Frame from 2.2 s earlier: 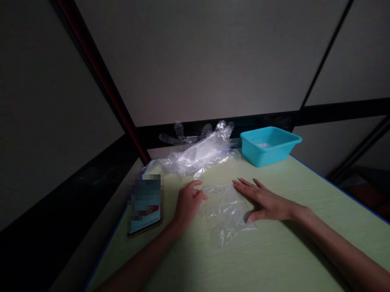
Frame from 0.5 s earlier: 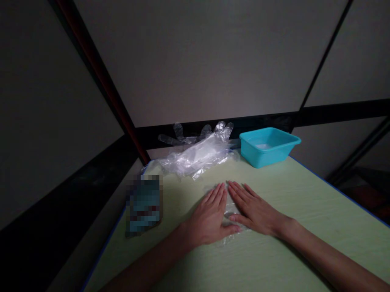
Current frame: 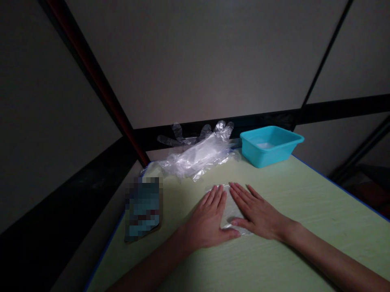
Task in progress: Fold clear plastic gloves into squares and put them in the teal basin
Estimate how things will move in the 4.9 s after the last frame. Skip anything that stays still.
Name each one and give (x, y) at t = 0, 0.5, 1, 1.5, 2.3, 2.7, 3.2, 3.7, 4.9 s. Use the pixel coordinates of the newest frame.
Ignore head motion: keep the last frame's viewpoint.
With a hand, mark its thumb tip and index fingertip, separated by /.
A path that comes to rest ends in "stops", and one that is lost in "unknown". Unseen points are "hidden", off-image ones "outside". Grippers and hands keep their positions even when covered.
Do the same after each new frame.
left hand: (239, 237)/(228, 193) (231, 245)/(222, 195) unknown
right hand: (234, 225)/(228, 190) (233, 225)/(228, 190) (234, 226)/(229, 189) (240, 226)/(234, 188) (246, 216)/(239, 182) (242, 215)/(236, 184) (244, 195)/(238, 185) (248, 218)/(237, 183) (251, 215)/(240, 180)

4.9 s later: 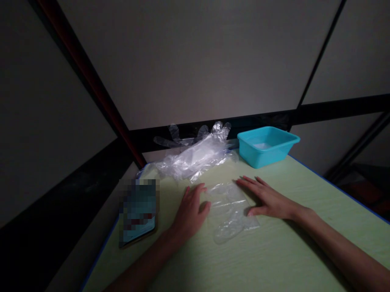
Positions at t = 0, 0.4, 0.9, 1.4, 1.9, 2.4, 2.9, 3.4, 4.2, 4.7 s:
clear plastic glove: (230, 211) (230, 212) (229, 212) (230, 212) (230, 211) (231, 211) (229, 209) (228, 211) (228, 206) (225, 193)
left hand: (206, 202)/(208, 190) (206, 205)/(209, 191) (201, 201)/(204, 192) (203, 194)/(202, 190) (205, 194)/(203, 189) (207, 199)/(207, 193) (207, 200)/(207, 195) (206, 200)/(207, 196) (206, 200)/(206, 196) (204, 196)/(203, 191)
right hand: (248, 216)/(237, 181) (249, 217)/(238, 182) (249, 216)/(238, 182) (249, 189)/(244, 188) (249, 193)/(248, 197) (270, 227)/(272, 232) (264, 227)/(265, 230) (265, 222)/(250, 217) (254, 209)/(244, 206) (241, 189)/(247, 195)

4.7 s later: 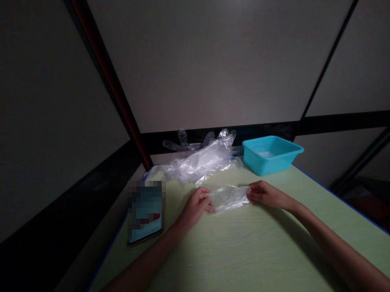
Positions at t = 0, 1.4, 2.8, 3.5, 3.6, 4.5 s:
left hand: (210, 200)/(209, 195) (205, 195)/(202, 190) (239, 244)/(244, 211) (239, 246)/(244, 212) (239, 247)/(243, 211) (231, 252)/(240, 222)
right hand: (246, 195)/(251, 202) (245, 193)/(238, 184) (254, 217)/(245, 216) (253, 220)/(240, 210) (253, 220)/(241, 210) (253, 218)/(243, 212)

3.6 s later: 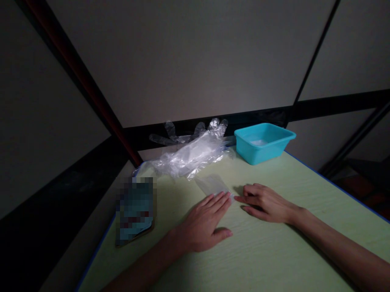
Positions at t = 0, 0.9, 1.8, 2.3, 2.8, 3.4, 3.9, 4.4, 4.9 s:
clear plastic glove: (216, 191) (216, 192) (220, 195) (222, 196) (221, 195) (222, 199) stops
left hand: (231, 237)/(235, 202) (223, 242)/(232, 212) (220, 225)/(227, 220) (224, 227)/(231, 215) (242, 253)/(243, 210) (244, 286)/(249, 225) (244, 289)/(246, 227) unknown
right hand: (245, 209)/(233, 201) (245, 208)/(235, 202) (246, 209)/(240, 209) (247, 203)/(248, 209) (247, 197)/(243, 198) (240, 216)/(225, 204) (223, 224)/(203, 210) (209, 190)/(199, 186) (217, 171)/(206, 172)

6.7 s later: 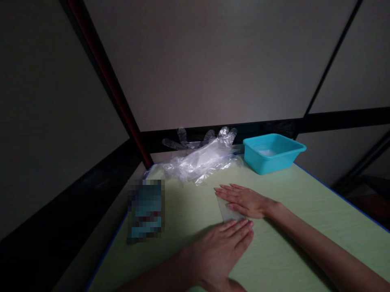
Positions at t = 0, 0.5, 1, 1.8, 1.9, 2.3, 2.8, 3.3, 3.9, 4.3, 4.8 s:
clear plastic glove: (231, 209) (232, 211) (232, 212) (232, 209) (232, 210) (231, 210) (233, 212) (234, 212) (234, 211) (236, 215) (237, 216)

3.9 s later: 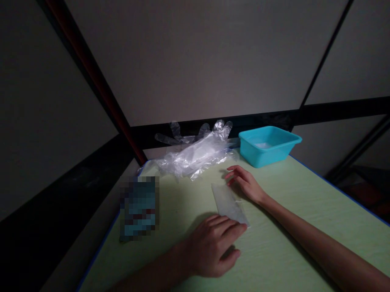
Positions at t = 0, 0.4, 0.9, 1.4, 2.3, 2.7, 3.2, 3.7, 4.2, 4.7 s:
clear plastic glove: (229, 205) (231, 209) (232, 210) (230, 210) (230, 209) (229, 203) (231, 198) (230, 195) (228, 196) (226, 196)
left hand: (238, 255)/(250, 230) (220, 213)/(227, 206) (223, 218)/(220, 188) (213, 204)/(218, 192) (216, 212)/(223, 205) (215, 221)/(225, 209) (220, 206)/(223, 209) (218, 203)/(213, 179) (218, 203)/(208, 175) (218, 203)/(210, 178)
right hand: (233, 177)/(227, 172) (232, 191)/(227, 190) (239, 206)/(232, 200) (247, 225)/(253, 230) (247, 228)/(251, 232) (248, 217)/(244, 219) (244, 214)/(242, 204) (235, 195)/(235, 183) (236, 204)/(229, 184) (229, 224)/(222, 191)

